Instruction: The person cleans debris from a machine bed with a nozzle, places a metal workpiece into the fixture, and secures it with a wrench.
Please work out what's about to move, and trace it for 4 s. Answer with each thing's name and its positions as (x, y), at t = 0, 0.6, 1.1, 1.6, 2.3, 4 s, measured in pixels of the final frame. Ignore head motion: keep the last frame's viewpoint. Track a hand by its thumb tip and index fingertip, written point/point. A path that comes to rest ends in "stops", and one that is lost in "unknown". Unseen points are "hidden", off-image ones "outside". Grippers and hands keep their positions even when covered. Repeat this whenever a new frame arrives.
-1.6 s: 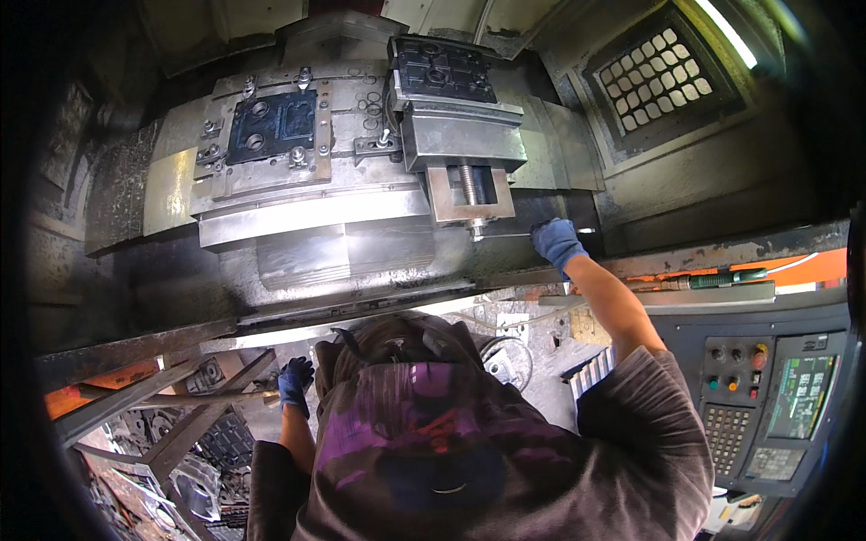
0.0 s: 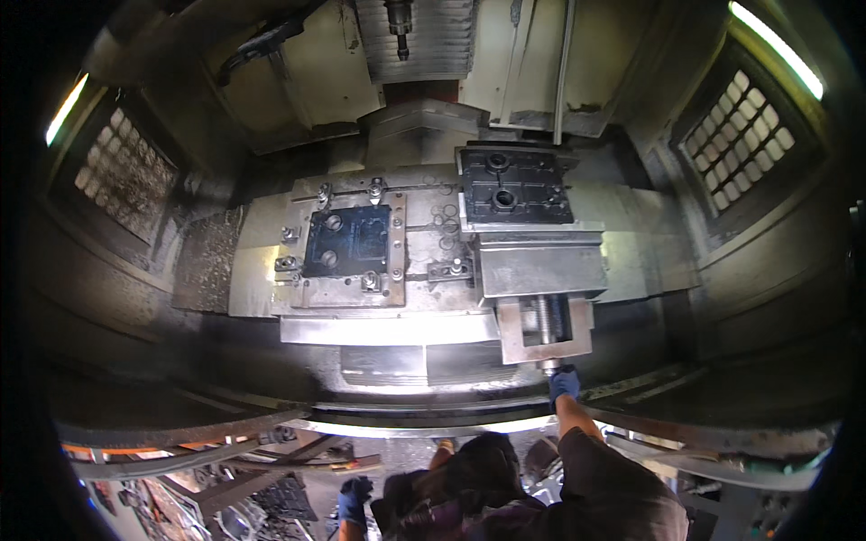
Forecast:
long steel ring wrench: (559, 369) (625, 371) (586, 367) (581, 371) (607, 382) (615, 362)
left hand: (359, 473)/(367, 475) (385, 451)/(387, 450) (373, 467)/(376, 467) (367, 468)/(374, 468) (361, 431)/(369, 433) (391, 423)/(396, 424)
right hand: (553, 370)/(559, 366) (583, 354)/(584, 320) (592, 368)/(598, 373) (581, 371)/(589, 369) (607, 385)/(611, 381) (650, 354)/(658, 354)

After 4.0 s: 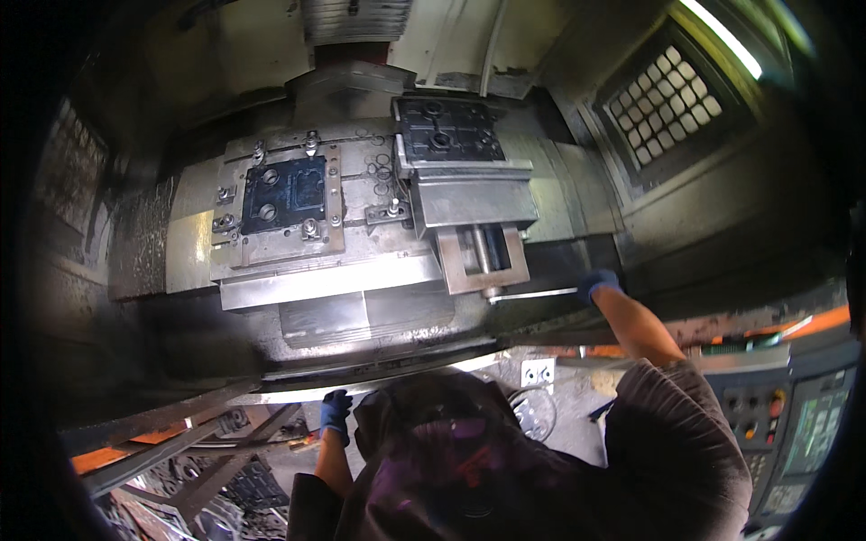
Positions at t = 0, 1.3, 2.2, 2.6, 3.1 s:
long steel ring wrench: (548, 293) (533, 327) (447, 154) (493, 151) (487, 148)
left hand: (339, 388)/(344, 389) (458, 214)/(452, 196) (384, 340)/(388, 346) (405, 199)/(401, 186) (396, 200)/(399, 189)
right hand: (581, 284)/(588, 285) (556, 327)/(559, 325) (474, 208)/(478, 212) (490, 187)/(496, 197) (483, 188)/(490, 198)

